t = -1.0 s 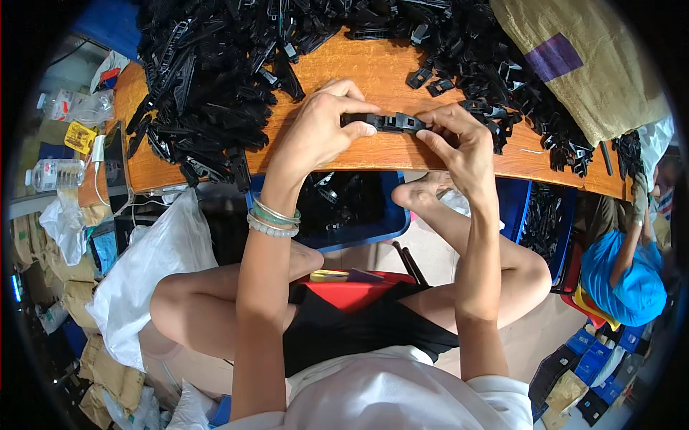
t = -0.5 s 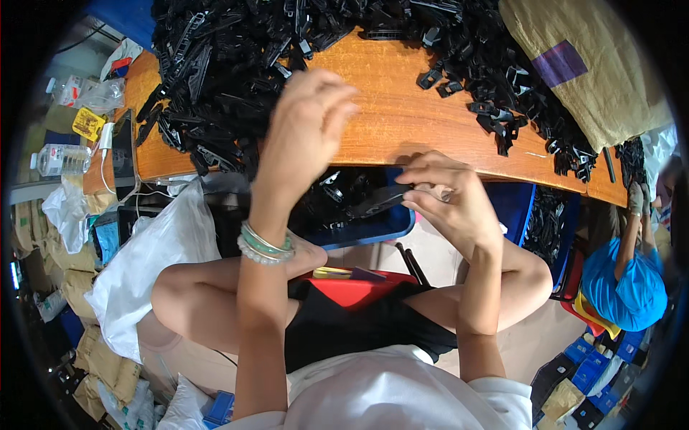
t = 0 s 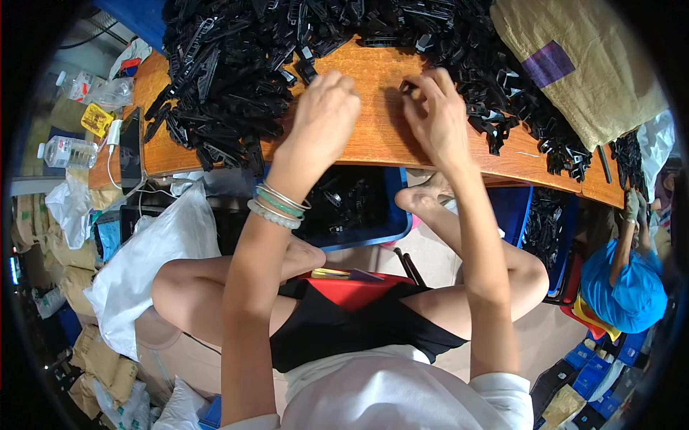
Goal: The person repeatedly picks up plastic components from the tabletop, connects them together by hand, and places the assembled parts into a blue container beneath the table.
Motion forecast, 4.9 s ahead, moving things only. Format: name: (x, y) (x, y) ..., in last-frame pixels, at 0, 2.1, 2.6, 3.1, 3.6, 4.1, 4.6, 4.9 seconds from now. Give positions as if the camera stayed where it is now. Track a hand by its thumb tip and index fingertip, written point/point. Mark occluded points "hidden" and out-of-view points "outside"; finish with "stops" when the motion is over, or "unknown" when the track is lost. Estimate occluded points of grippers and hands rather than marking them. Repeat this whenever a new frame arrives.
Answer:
pile of long black plastic parts: (224, 81) (259, 41) (262, 39) (272, 43) (258, 68) (275, 95) (285, 81) (285, 81)
left hand: (333, 110)/(351, 95) (233, 69)/(213, 52) (249, 94)/(207, 73) (259, 100)/(205, 76) (263, 108)/(208, 81) (237, 112)/(196, 83) (205, 104)/(163, 96) (179, 147)/(147, 142)
right hand: (411, 99)/(410, 83) (252, 158)/(238, 142) (308, 153)/(281, 125) (307, 146)/(284, 111) (301, 134)/(283, 97) (330, 111)/(312, 71) (358, 202)/(357, 197) (323, 176)/(321, 172)

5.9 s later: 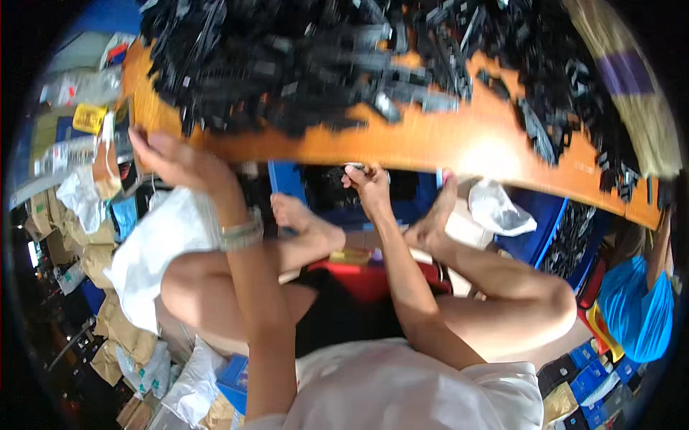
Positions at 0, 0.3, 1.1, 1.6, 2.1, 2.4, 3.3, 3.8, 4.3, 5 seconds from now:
blue plastic bin: (350, 193) (350, 193) (352, 164) (349, 166) (350, 179) (355, 178) (348, 182) (373, 199) stops
long black clip body: (358, 169) (351, 190) (387, 194) hidden hidden hidden hidden hidden hidden hidden
left hand: (150, 139)/(133, 135) (257, 196)/(257, 176) (374, 221)/(372, 212) (369, 227)/(364, 217) (362, 231)/(362, 223) (362, 232)/(360, 224) (367, 226)/(361, 215) (358, 227)/(353, 216) (336, 165)/(331, 155) (350, 185)/(343, 170)
right hand: (343, 165)/(344, 155) (356, 197)/(354, 178) (382, 201)/(386, 190) (374, 207)/(379, 201) (370, 217)/(377, 218) (368, 223)/(371, 222) (371, 214)/(379, 215) (379, 94)/(383, 94) (355, 44)/(352, 46) (376, 164)/(369, 174)

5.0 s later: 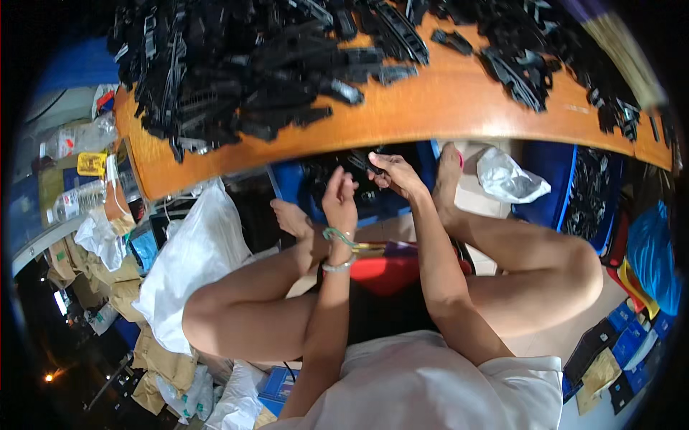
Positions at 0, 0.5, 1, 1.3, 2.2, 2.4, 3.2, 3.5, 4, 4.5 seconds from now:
long black clip body: (364, 163) (381, 190) (452, 109) (437, 115) (449, 129) (447, 129) hidden hidden hidden hidden
short black clip lever: hidden hidden (541, 84) (525, 87) (485, 137) (475, 135) hidden hidden hidden hidden
long black clip body: hidden hidden hidden hidden hidden hidden (501, 114) (498, 114) (485, 114) (491, 119)
short black clip lever: hidden hidden hidden hidden hidden hidden (548, 88) (535, 115) (516, 125) (510, 125)
left hand: (354, 180)/(345, 166) (370, 198)/(366, 184) (434, 116)/(432, 101) (428, 121)/(424, 105) (430, 132)/(434, 115) (441, 143)/(444, 117) (487, 117)/(489, 99) (477, 118)/(478, 100) (475, 120)/(479, 101) (484, 140)/(488, 107)
right hand: (376, 154)/(372, 165) (410, 159)/(403, 166) (539, 86)/(544, 86) (532, 90)/(539, 93) (494, 154)/(494, 128) (480, 153)/(481, 129) (546, 94)/(555, 86) (536, 123)/(544, 104) (520, 143)/(524, 116) (513, 151)/(514, 124)

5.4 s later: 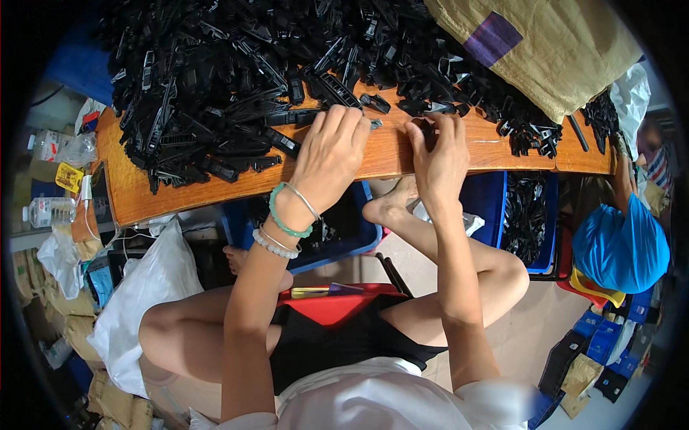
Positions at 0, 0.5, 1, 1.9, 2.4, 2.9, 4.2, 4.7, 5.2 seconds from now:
long black clip body: (366, 125) (399, 124) (389, 141) hidden hidden hidden hidden hidden hidden
short black clip lever: (426, 131) (441, 143) (419, 143) hidden hidden hidden hidden hidden hidden
long black clip body: (338, 91) (338, 91) (338, 91) (341, 93) (368, 152) (359, 169) hidden hidden hidden
short black clip lever: hidden hidden hidden (399, 103) (400, 151) (380, 160) hidden hidden hidden
long black clip body: hidden hidden hidden hidden (297, 121) (297, 121) (297, 121) (310, 126) (360, 153)
short black clip lever: hidden hidden hidden hidden hidden hidden (412, 106) (405, 106) (407, 133)
left hand: (352, 141)/(364, 120) (393, 137)/(398, 121) (371, 148)/(376, 131) (348, 116)/(365, 96) (362, 158)/(360, 144) (363, 166)/(362, 148) (333, 156)/(338, 142) (309, 132)/(312, 117) (353, 157)/(350, 141)
right hand: (420, 128)/(428, 118) (434, 148)/(442, 126) (422, 157)/(423, 139) (398, 114)/(403, 95) (404, 160)/(402, 141) (388, 174)/(379, 155) (377, 160)/(372, 136) (410, 119)/(406, 109) (398, 141)/(406, 123)

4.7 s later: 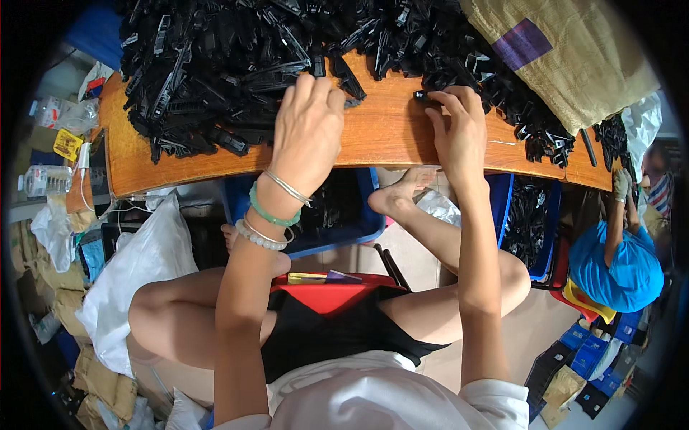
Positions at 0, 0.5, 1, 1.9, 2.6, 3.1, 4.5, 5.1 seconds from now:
long black clip body: (336, 103) (385, 137) (382, 142) hidden hidden hidden hidden hidden
short black clip lever: (428, 98) (427, 125) (404, 146) hidden hidden hidden hidden hidden
long black clip body: (347, 75) (347, 75) (347, 75) (374, 109) (374, 129) (374, 131) hidden hidden
short black clip lever: hidden hidden hidden (452, 108) (408, 136) (404, 135) hidden hidden
short black clip lever: hidden hidden hidden (402, 108) (402, 108) (402, 108) (385, 129) (377, 183)
long black clip body: hidden (269, 139) (269, 139) (269, 139) (269, 139) (269, 139) (356, 131) (360, 196)
left hand: (329, 112)/(334, 97) (372, 142)/(371, 126) (375, 150)/(377, 134) (365, 118)/(373, 97) (361, 136)/(362, 124) (365, 138)/(367, 122) (359, 139)/(363, 108) (378, 132)/(371, 106)
right hand: (431, 112)/(428, 101) (417, 132)/(426, 115) (412, 158)/(411, 138) (449, 114)/(446, 101) (414, 147)/(410, 127) (410, 146)/(405, 125) (392, 143)/(393, 125) (407, 150)/(399, 135)

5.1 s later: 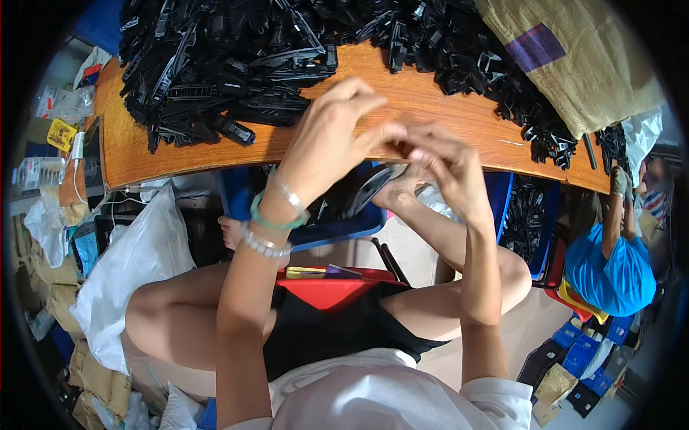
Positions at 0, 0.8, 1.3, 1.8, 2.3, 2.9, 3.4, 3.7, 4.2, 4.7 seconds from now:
long black clip body: (396, 49) (386, 98) (380, 131) (374, 136) hidden hidden hidden hidden hidden hidden
short black clip lever: hidden (478, 98) (419, 134) (394, 137) hidden hidden hidden hidden hidden hidden
long black clip body: hidden hidden hidden hidden (276, 121) (322, 127) (325, 138) (322, 137) hidden hidden
short black clip lever: hidden hidden hidden hidden (421, 77) (383, 110) (367, 128) (347, 134) hidden hidden
long black clip body: hidden hidden hidden hidden (298, 103) (298, 103) (298, 103) (298, 103) (344, 119) (352, 130)
short black clip lever: hidden hidden hidden hidden hidden hidden hidden hidden (463, 110) (437, 120)
left hand: (392, 125)/(385, 99) (401, 57)/(381, 56) (366, 137)/(365, 117) (371, 148)/(372, 125) (275, 130)/(281, 109) (366, 156)/(340, 126) (312, 145)/(310, 118) (322, 147)/(319, 118) (345, 124)/(349, 109) (335, 137)/(331, 120)
right hand: (418, 145)/(411, 130) (477, 101)/(474, 91) (421, 142)/(416, 120) (400, 152)/(397, 130) (427, 96)/(414, 80) (382, 121)/(386, 103) (371, 143)/(367, 118) (356, 148)/(347, 126) (457, 106)/(459, 106) (429, 133)/(437, 112)

